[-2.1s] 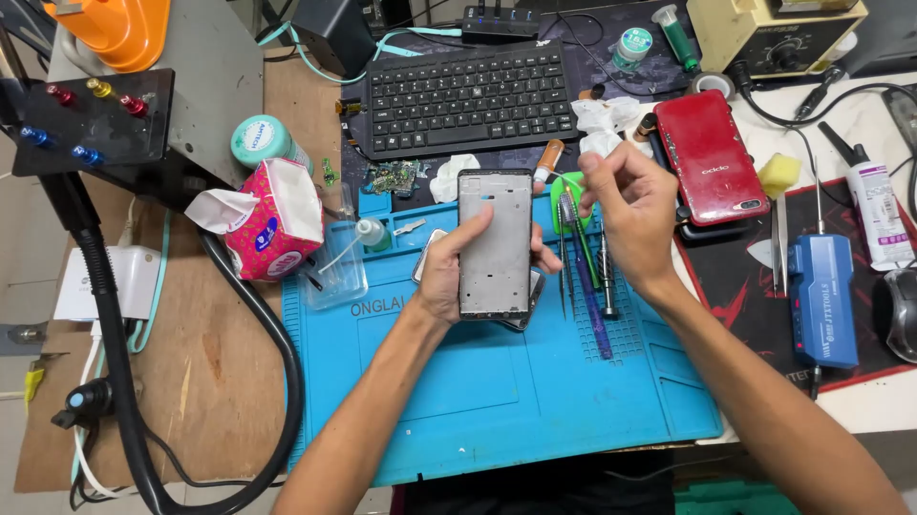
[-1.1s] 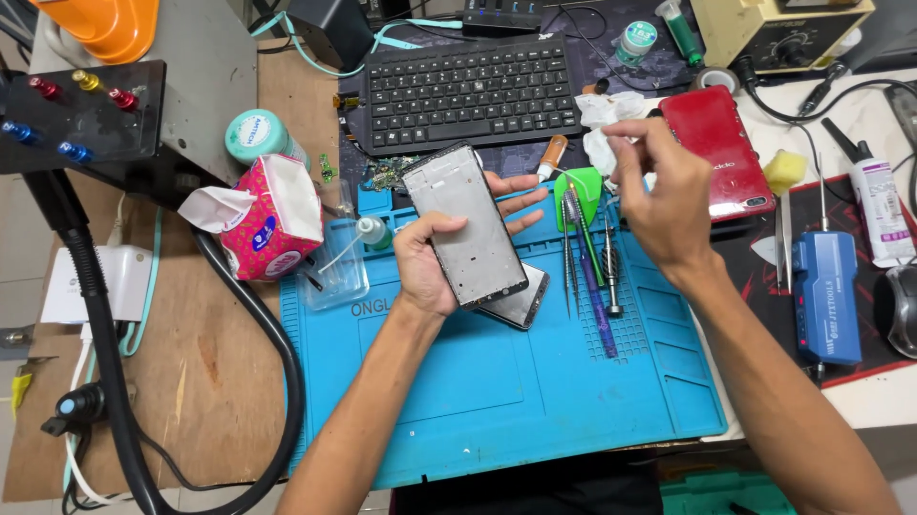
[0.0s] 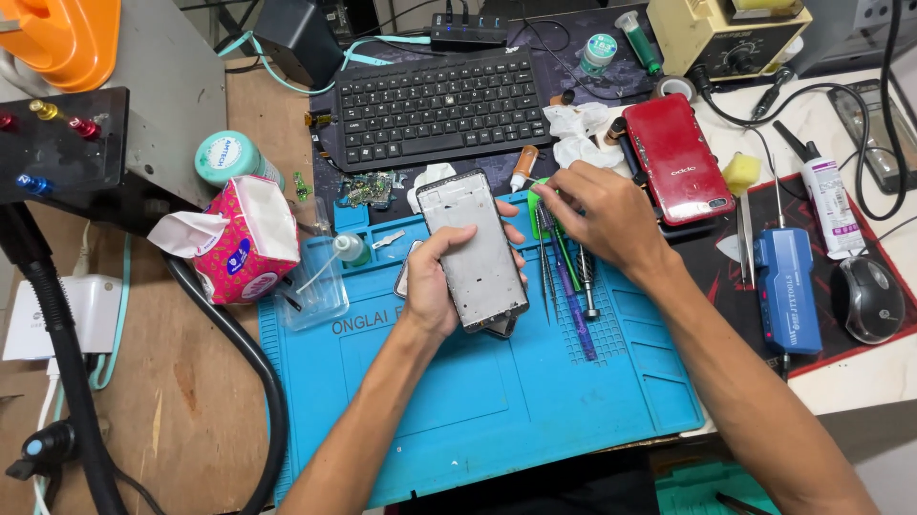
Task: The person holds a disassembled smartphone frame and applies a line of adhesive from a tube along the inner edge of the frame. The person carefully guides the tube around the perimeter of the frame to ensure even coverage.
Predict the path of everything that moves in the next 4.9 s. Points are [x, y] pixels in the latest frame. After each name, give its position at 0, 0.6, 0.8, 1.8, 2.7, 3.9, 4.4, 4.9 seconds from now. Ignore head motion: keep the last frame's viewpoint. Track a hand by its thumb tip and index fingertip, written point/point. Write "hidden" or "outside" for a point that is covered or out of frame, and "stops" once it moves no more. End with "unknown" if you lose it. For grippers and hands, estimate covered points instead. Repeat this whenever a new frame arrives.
gray smartphone frame: [473, 250] [491, 257] [492, 261] [708, 219] [703, 205] [443, 220] [453, 228] [461, 234]
white and purple adhesive tube: [832, 207] [832, 207] [832, 207] [832, 207] [848, 170] [555, 212] [538, 201] [587, 172]
small black tube cap: [811, 149] [811, 149] [811, 149] hidden [804, 138] [500, 177] [470, 173] [512, 184]
left hand: [472, 234]/[516, 209] [494, 233]/[535, 219] [499, 237]/[536, 222] [745, 194]/[763, 192] [737, 178]/[760, 174] [465, 211]/[474, 171] [471, 206]/[446, 151] [475, 213]/[438, 143]
right hand: [545, 188]/[551, 193] [540, 192]/[546, 194] [542, 192]/[550, 197] [812, 163]/[825, 154] [804, 185]/[825, 160] [527, 224]/[529, 164] [558, 219]/[529, 170] [590, 174]/[563, 159]

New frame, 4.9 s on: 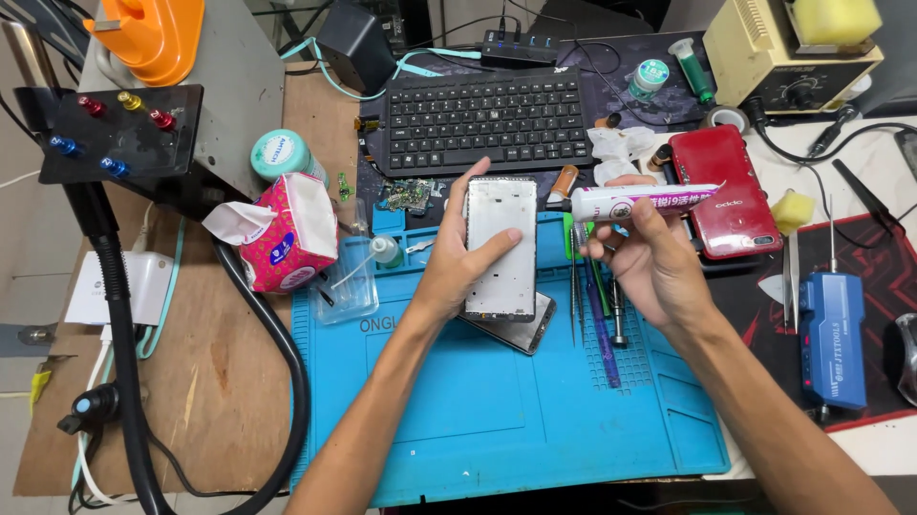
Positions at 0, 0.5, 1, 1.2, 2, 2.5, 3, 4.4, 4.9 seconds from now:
gray smartphone frame: [502, 249] [518, 265] [520, 269] [519, 272] [476, 242] [572, 212] [608, 188] [520, 303] [520, 303]
white and purple adhesive tube: [642, 202] [621, 232] [609, 242] [609, 255] [637, 221] [641, 208] [681, 191] [551, 154] [592, 177]
small black tube cap: [559, 205] [535, 220] [527, 234] [523, 241] [465, 210] [493, 233] [515, 251] hidden hidden
small brown needle-tip bottle: [563, 183] [563, 183] [563, 183] [563, 183] [563, 183] [563, 183] [563, 183] hidden [500, 211]
left hand: [519, 230]/[488, 158] [534, 231]/[545, 237] [521, 217]/[526, 256] [514, 211]/[517, 271] [460, 181]/[470, 246] [526, 230]/[538, 257] [527, 255]/[522, 236] [485, 216]/[486, 231] [523, 232]/[517, 185]
right hand: [640, 201]/[611, 183] [599, 232]/[590, 204] [579, 257]/[575, 219] [571, 276]/[563, 234] [604, 237]/[612, 198] [595, 224]/[622, 205] [636, 200]/[674, 175] [579, 206]/[533, 181] [544, 208]/[583, 165]

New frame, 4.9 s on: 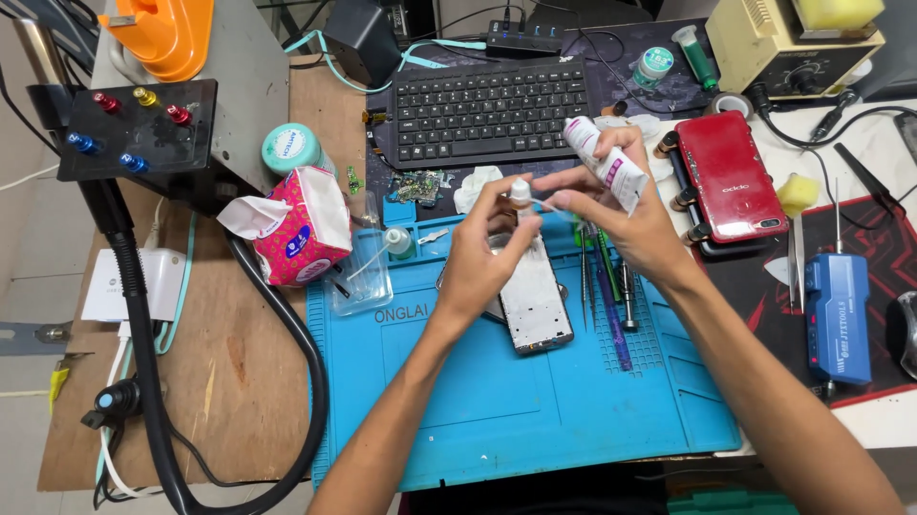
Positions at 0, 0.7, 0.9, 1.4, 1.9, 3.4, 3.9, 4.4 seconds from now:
white and purple adhesive tube: [606, 164] [648, 157] [640, 162] [622, 172] [617, 180] [585, 133] [591, 237] [594, 231]
small brown needle-tip bottle: [513, 200] [509, 209] [522, 217] [523, 217] [523, 218] hidden [563, 167] [563, 167]
left hand: [538, 220]/[531, 173] [522, 215]/[531, 177] [520, 230]/[539, 190] [512, 233]/[540, 193] [510, 231]/[534, 184] [519, 230]/[503, 158] [515, 202]/[527, 181] [541, 227]/[538, 193]
right hand: [559, 196]/[597, 152] [586, 181]/[642, 143] [579, 194]/[629, 147] [568, 207]/[607, 164] [562, 211]/[597, 181] [544, 173]/[564, 134] [544, 286]/[548, 248] [583, 272]/[575, 220]

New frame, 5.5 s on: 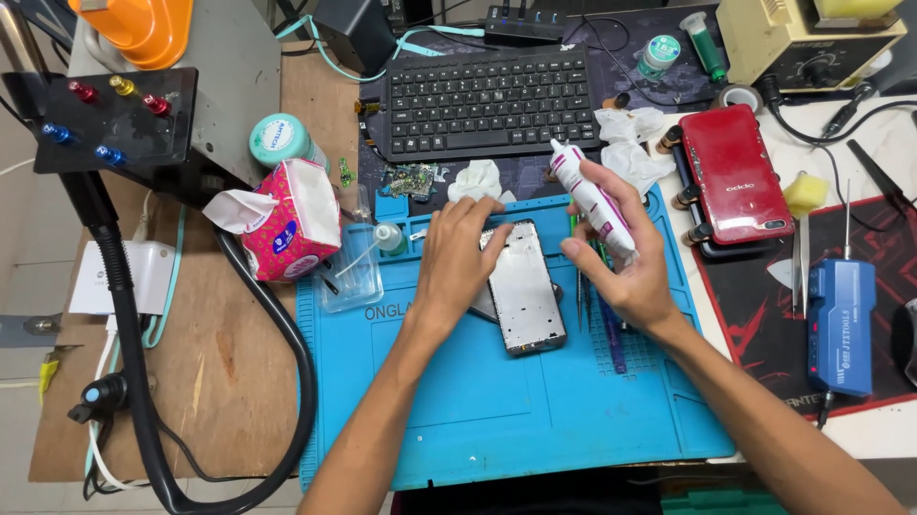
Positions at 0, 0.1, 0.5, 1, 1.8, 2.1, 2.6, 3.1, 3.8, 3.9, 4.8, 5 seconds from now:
gray smartphone frame: [523, 289] [523, 289] [525, 275] [573, 199] [534, 273] [535, 284] [534, 282] [529, 274] [553, 233] [560, 241] [547, 227] [549, 226]
white and purple adhesive tube: [593, 205] [597, 208] [657, 211] [707, 175] [650, 185] [666, 240] [684, 233] [683, 228] [645, 237] [632, 219] [588, 220] [588, 229]
left hand: [509, 225]/[505, 209] [516, 231]/[510, 212] [505, 215]/[514, 190] [514, 234]/[507, 189] [501, 199]/[597, 244] [511, 210]/[598, 245] [510, 212]/[587, 207] [502, 215]/[578, 199] [594, 167]/[602, 241] [606, 167]/[630, 246] [573, 168]/[601, 239] [576, 165]/[586, 242]
right hand: [566, 240]/[589, 164] [581, 222]/[586, 172] [678, 203]/[638, 166] [689, 194]/[727, 135] [633, 199]/[650, 141] [683, 257]/[654, 205] [707, 243]/[681, 201] [708, 230]/[679, 193] [660, 226]/[607, 215] [644, 208]/[590, 200] [605, 200]/[562, 200] [598, 211]/[561, 206]

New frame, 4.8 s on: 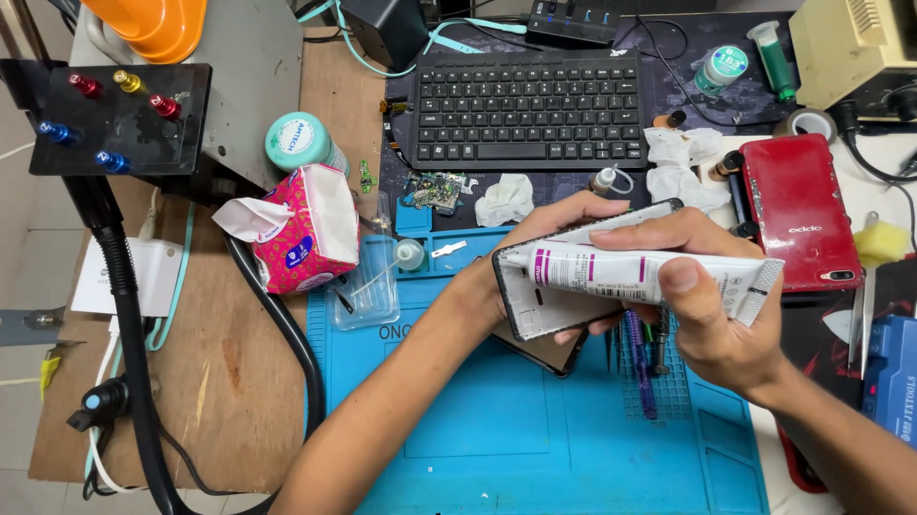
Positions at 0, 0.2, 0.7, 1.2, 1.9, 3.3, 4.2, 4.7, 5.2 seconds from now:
gray smartphone frame: [590, 269] [594, 270] [612, 229] [641, 232] [643, 249] [642, 253] [639, 261] stops
white and purple adhesive tube: [645, 276] [643, 284] [701, 240] [713, 245] [711, 258] [710, 274] stops
left hand: [626, 205]/[652, 291] [630, 204]/[636, 294] [645, 161]/[688, 253] [674, 160]/[709, 258] [679, 178]/[697, 264] [683, 185]/[707, 245] [688, 192]/[683, 286] [686, 200]/[681, 282] [688, 202]/[681, 291]
right hand: [672, 263]/[612, 244] [662, 272]/[609, 249] [746, 222]/[666, 209] [750, 228]/[669, 209] [733, 241]/[673, 215] [720, 250]/[666, 228] [713, 246]/[662, 235] stops

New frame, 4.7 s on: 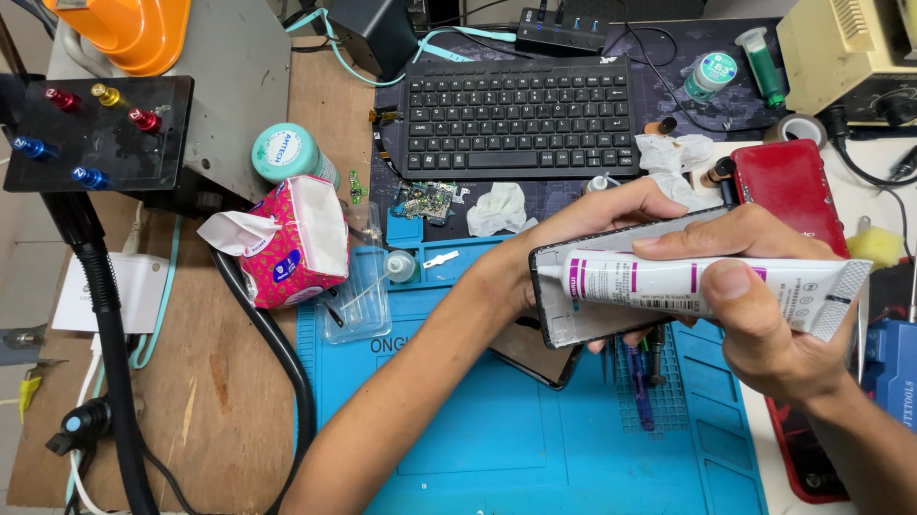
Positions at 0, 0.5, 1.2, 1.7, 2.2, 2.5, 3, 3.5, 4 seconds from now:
left hand: [683, 212]/[680, 295] [685, 213]/[680, 304] [685, 219]/[692, 304] [684, 217]/[676, 305] [685, 215]/[682, 301] [684, 217]/[680, 301] [687, 219]/[681, 289] [685, 220]/[693, 310] [683, 216]/[676, 302]
right hand: [712, 261]/[658, 249] [712, 258]/[655, 248] [712, 252]/[658, 242] [710, 261]/[656, 253] [710, 267]/[655, 260] [706, 270]/[652, 267] [708, 274]/[649, 268] [715, 258]/[663, 251] [709, 268]/[653, 267]

